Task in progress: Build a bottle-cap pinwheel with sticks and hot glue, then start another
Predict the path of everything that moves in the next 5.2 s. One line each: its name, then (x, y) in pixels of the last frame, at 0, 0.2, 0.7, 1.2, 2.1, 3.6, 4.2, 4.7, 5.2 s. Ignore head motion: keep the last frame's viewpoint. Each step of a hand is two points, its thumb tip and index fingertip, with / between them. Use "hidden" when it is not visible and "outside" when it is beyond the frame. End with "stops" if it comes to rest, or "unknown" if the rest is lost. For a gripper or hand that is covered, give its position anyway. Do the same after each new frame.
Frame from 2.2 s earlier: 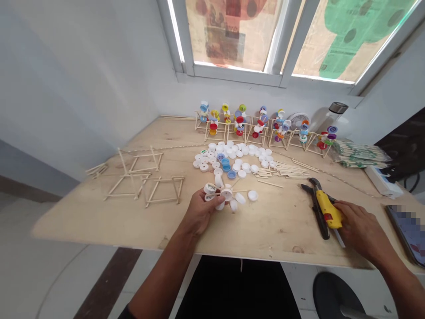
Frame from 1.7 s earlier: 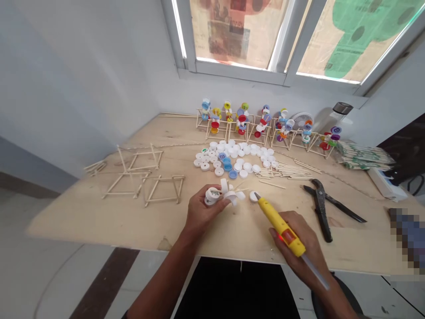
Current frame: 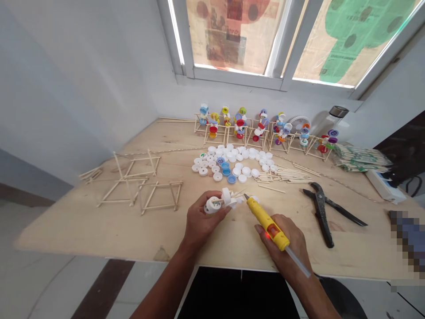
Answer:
yellow hot glue gun: (268, 224) (270, 223) (272, 222) (277, 221) (273, 218) (336, 212) (336, 217) stops
left hand: (230, 207)/(223, 198) (229, 207)/(222, 198) (229, 207)/(222, 198) (228, 206)/(221, 198) (229, 206)/(222, 197) (221, 201)/(219, 195) (225, 205)/(220, 198) (230, 210)/(224, 199) (233, 212)/(227, 201)
right hand: (260, 226)/(269, 235) (262, 225)/(270, 233) (264, 224)/(272, 233) (268, 224)/(276, 231) (264, 221)/(270, 226) (341, 224)/(334, 209) (270, 212)/(266, 200) (260, 202)/(257, 193) (253, 208)/(246, 197)

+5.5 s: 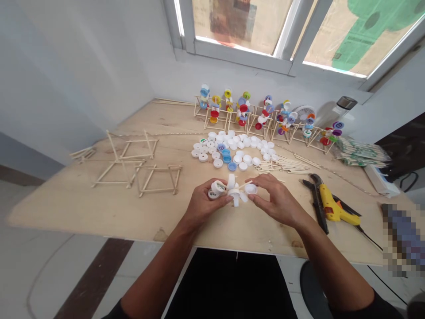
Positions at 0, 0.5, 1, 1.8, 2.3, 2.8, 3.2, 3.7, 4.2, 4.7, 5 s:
bottle-cap pinwheel: (228, 191) (229, 190) (230, 191) (236, 193) (234, 185) (216, 173) (214, 175) (218, 178) (223, 181) stops
white bottle cap: (250, 189) (252, 191) (253, 193) hidden hidden (238, 176) (236, 179) (239, 183) (247, 187) stops
blue bottle cap: (232, 166) (232, 166) (232, 166) (232, 166) (232, 166) (232, 166) (232, 166) (243, 180) (245, 191) stops
left hand: (234, 198)/(228, 188) (233, 198)/(227, 189) (234, 199)/(229, 189) (239, 204)/(235, 181) (237, 194)/(235, 186) (215, 176)/(214, 175) (214, 176)/(213, 175) (217, 180)/(216, 176) (227, 187)/(222, 181) stops
right hand: (250, 196)/(244, 187) (251, 198)/(245, 190) (251, 199)/(245, 192) (245, 198)/(246, 197) (241, 189)/(243, 190) (251, 172)/(249, 170) (236, 171)/(234, 172) (243, 184)/(243, 179) (257, 196)/(254, 187) (342, 215)/(336, 201) (340, 215)/(333, 202)

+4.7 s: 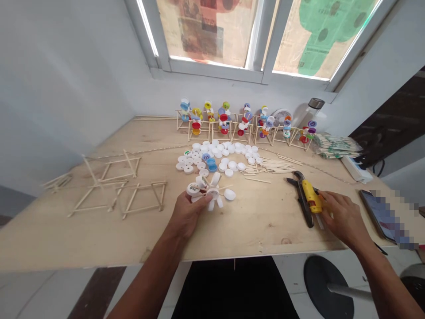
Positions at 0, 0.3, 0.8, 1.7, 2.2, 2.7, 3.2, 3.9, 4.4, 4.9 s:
yellow hot glue gun: (312, 197) (312, 197) (284, 202) (248, 206) (250, 204) (248, 205) (248, 204) (247, 201) (270, 195) (322, 197)
bottle-cap pinwheel: (211, 192) (209, 191) (208, 190) (207, 188) (208, 189) (207, 188) stops
right hand: (325, 206)/(318, 193) (323, 205)/(316, 194) (281, 208)/(280, 202) (244, 209)/(250, 213) (246, 208)/(252, 213) (245, 208)/(251, 213) (245, 207)/(252, 213) (245, 205)/(252, 211) (261, 200)/(266, 204) (322, 205)/(320, 195)

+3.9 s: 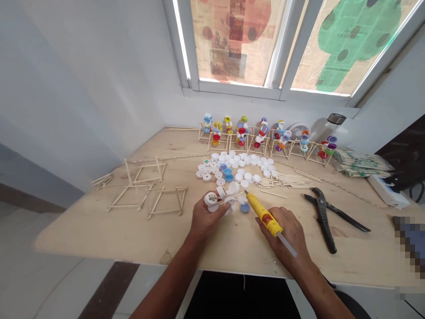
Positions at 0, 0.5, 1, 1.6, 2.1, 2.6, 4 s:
yellow hot glue gun: (264, 214) (289, 211) (345, 219) (336, 218) (339, 223) stops
bottle-cap pinwheel: (224, 197) (223, 197) (223, 196) (222, 197) (220, 196) (223, 198) (233, 204)
blue bottle cap: (245, 207) (245, 207) (245, 207) (245, 207) (245, 207) (261, 198) (248, 201)
left hand: (230, 204)/(224, 198) (229, 202)/(223, 196) (229, 202)/(222, 196) (226, 201)/(221, 195) (225, 201)/(219, 197) (227, 204)/(221, 201) (234, 211)/(229, 207)
right hand: (262, 218)/(268, 226) (278, 215)/(284, 220) (346, 228)/(343, 216) (348, 232)/(342, 213) (252, 215)/(251, 204) (260, 203)/(258, 196) (248, 206)/(243, 204)

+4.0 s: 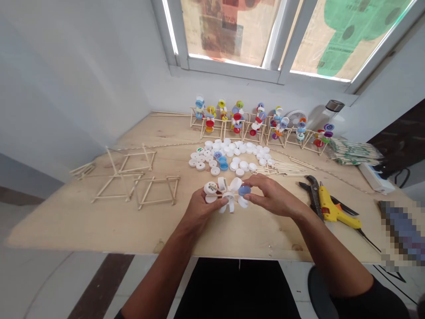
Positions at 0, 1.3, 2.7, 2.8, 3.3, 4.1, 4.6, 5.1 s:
bottle-cap pinwheel: (228, 193) (228, 194) (209, 193) (210, 194) (213, 196) (228, 201) (225, 208) (221, 208)
blue bottle cap: (244, 190) (245, 188) (224, 181) (225, 181) (228, 184) hidden hidden hidden
thin wooden stick: (269, 182) (269, 182) (264, 181) (254, 194) (229, 208) (237, 206) (231, 208) (229, 207)
left hand: (229, 200)/(224, 196) (229, 197)/(223, 192) (213, 198)/(204, 194) (213, 198)/(206, 193) (219, 202)/(213, 197) (224, 230)/(215, 199) (219, 203)/(220, 195) (218, 203)/(216, 203)
right hand: (244, 195)/(239, 192) (352, 254)/(344, 239) (272, 189)/(270, 191) (261, 200)/(260, 204) (237, 215)/(236, 216) (240, 205)/(240, 213) (239, 209)/(238, 218) (240, 214)/(237, 218)

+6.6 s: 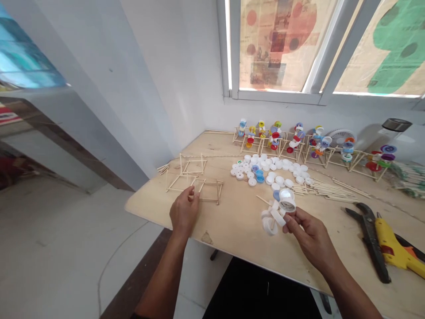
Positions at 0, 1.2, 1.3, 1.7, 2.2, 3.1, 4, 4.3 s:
bottle-cap pinwheel: (278, 212) (250, 203) (248, 201) (248, 194) (238, 197) stops
thin wooden stick: (272, 206) (245, 196) (243, 194) (241, 188) (235, 191) stops
wooden stick frame: (208, 191) (234, 207) stops
left hand: (197, 195)/(195, 188) (221, 208)/(222, 202) (221, 208)/(222, 201) (222, 206)/(222, 201) (221, 207)/(222, 202) (222, 207)/(223, 202) (221, 203)/(219, 190) (225, 199)/(229, 189)
right hand: (284, 217)/(285, 230) (259, 203)/(257, 207) (257, 202)/(254, 205) (254, 197)/(251, 199) (247, 196)/(244, 200) (245, 197)/(242, 199) (249, 201)/(248, 197) (246, 201)/(245, 198)

